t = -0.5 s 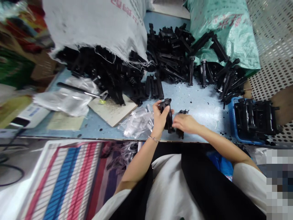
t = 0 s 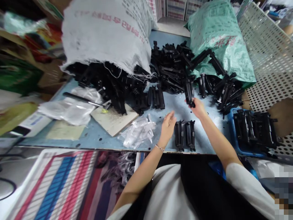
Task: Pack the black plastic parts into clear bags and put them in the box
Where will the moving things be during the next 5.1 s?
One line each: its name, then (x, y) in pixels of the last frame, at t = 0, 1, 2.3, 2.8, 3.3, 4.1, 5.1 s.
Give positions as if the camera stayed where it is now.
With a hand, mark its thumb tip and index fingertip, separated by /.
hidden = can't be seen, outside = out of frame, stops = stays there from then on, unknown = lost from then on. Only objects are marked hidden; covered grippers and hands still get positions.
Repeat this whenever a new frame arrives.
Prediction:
black plastic part: (189, 93) (168, 127) (180, 134) stops
black plastic part: (203, 86) (203, 86) (170, 129) (165, 134) (170, 133) stops
black plastic part: hidden hidden (208, 89) (209, 83) (201, 94) (178, 142) (150, 173)
left hand: (176, 118)/(175, 112) (171, 120)/(165, 118) (172, 124)/(174, 127) (162, 129)/(158, 123) (171, 128)/(168, 120) (169, 127)/(175, 119) (154, 143)/(154, 140)
right hand: (191, 98)/(187, 100) (175, 138)/(176, 133) (176, 139)/(176, 138) (203, 91)/(204, 87) (206, 97)/(204, 94) (177, 134)/(175, 136) (166, 159)/(165, 152)

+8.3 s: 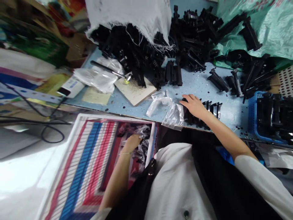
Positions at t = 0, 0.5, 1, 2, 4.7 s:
black plastic part: (187, 112) (189, 99) (185, 104) (194, 111) hidden
small clear plastic bag: (174, 116) (172, 110) (177, 113) (200, 105) hidden
bundle of clear plastic bags: (98, 76) (98, 76) (98, 76) (98, 76) (96, 70)
left hand: (142, 136)/(142, 137) (177, 114)/(176, 116) (180, 113)/(176, 114) (187, 125)/(193, 111) (113, 85)/(104, 78)
right hand: (188, 104)/(180, 102) (196, 92)/(191, 91) (186, 116)/(185, 117) (191, 122)/(190, 126) unknown

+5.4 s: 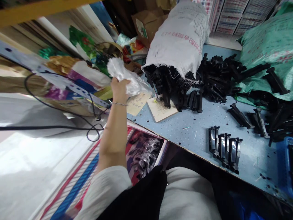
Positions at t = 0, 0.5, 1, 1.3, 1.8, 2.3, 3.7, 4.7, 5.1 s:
bundle of clear plastic bags: (128, 78) (174, 125) (185, 130) (186, 129) (184, 132) (183, 133) (177, 131) (168, 122) (168, 124)
beige notepad: (162, 108) (162, 108) (162, 108) (162, 108) (162, 108) (162, 108) (163, 102) (163, 107) (163, 107)
left hand: (130, 83)/(124, 78) (158, 123)/(157, 121) (170, 132)/(169, 124) (172, 132)/(170, 124) (170, 131)/(171, 124) (165, 126)/(168, 127) (161, 103)/(162, 100) (175, 132)/(177, 127) (163, 127)/(165, 124)

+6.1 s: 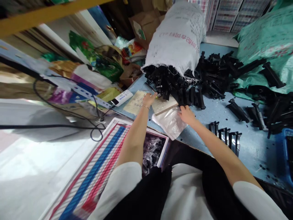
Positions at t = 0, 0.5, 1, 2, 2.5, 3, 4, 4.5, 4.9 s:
black plastic part: (224, 137) (224, 137) (224, 137) (224, 137) (224, 137) (224, 137) (224, 137) (224, 137) (219, 142)
black plastic part: (214, 129) (214, 129) (214, 129) (214, 129) (209, 131) (202, 130) (194, 132) (193, 136) hidden
small clear plastic bag: hidden hidden hidden hidden hidden (180, 124) (181, 123) (179, 136) hidden
right hand: (179, 114)/(181, 108) (183, 108)/(184, 106) (193, 109)/(192, 107) (196, 138)/(192, 135) (213, 127)/(209, 125) (195, 138)/(195, 140) (191, 141)/(189, 140) (199, 145)/(193, 142) (224, 135)/(216, 134)

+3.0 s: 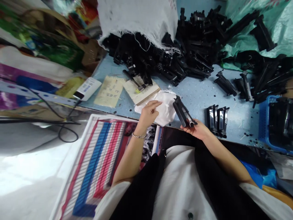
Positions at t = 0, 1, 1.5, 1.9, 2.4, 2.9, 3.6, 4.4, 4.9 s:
black plastic part: (212, 120) (212, 120) (212, 120) (207, 120) (193, 101) (183, 94) (178, 94) (180, 100) (173, 105)
black plastic part: (184, 112) (177, 116) (164, 125) hidden hidden hidden hidden hidden hidden
small clear plastic bag: (166, 108) (167, 107) (163, 122) hidden hidden hidden hidden hidden hidden
small clear plastic bag: hidden hidden hidden hidden (168, 108) (168, 108) (166, 105) (167, 101) (170, 101)
left hand: (157, 111)/(163, 102) (160, 108)/(163, 97) (167, 144)/(174, 130) unknown
right hand: (183, 121)/(183, 122) (180, 123)/(177, 123) (186, 127)/(181, 125) (212, 112)/(205, 112) (194, 109)/(190, 107) (184, 106)/(182, 107) (178, 104)/(178, 104) (179, 109)/(177, 111) (175, 112)/(173, 116)

